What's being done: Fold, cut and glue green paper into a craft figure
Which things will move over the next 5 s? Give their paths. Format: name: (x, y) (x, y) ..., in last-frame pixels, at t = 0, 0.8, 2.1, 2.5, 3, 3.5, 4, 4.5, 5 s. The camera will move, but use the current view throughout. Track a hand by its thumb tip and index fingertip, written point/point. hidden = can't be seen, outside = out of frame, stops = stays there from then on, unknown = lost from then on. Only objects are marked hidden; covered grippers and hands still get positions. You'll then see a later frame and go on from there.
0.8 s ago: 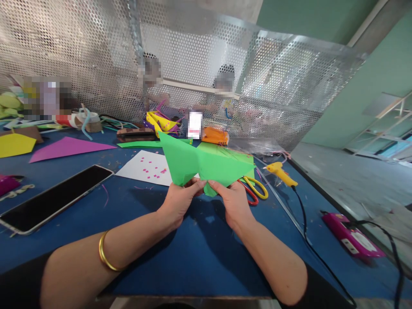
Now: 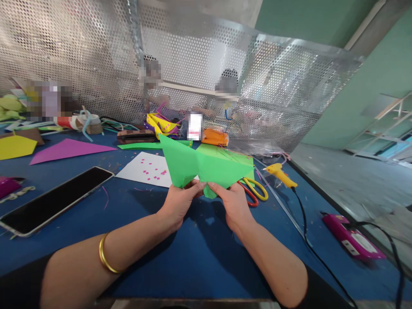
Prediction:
left hand: (209, 182)/(200, 188) (205, 179)/(198, 183) (206, 178)/(202, 183) (212, 186)/(207, 195) (210, 185)/(205, 194) (208, 183)/(203, 193) (210, 186)/(204, 195) (213, 189)/(206, 201) (208, 182)/(202, 193)
right hand: (209, 183)/(210, 175) (209, 183)/(209, 176) (210, 183)/(209, 176) (212, 181)/(212, 176) (212, 180)/(212, 175) (217, 176)/(215, 182) (211, 182)/(212, 178) (212, 183)/(215, 184) (219, 175)/(227, 192)

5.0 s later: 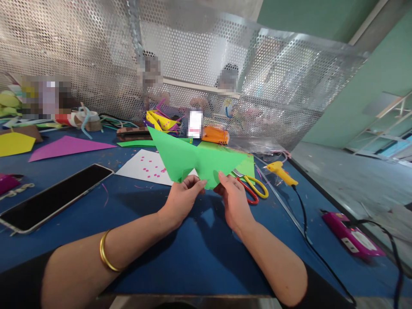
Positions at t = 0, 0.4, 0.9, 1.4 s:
green paper cutout: (196, 159) (188, 157) stops
left hand: (208, 180)/(202, 191) (203, 175)/(196, 185) stops
right hand: (220, 172)/(227, 190) (222, 172)/(220, 174) (224, 174)/(229, 185) (216, 173)/(219, 185)

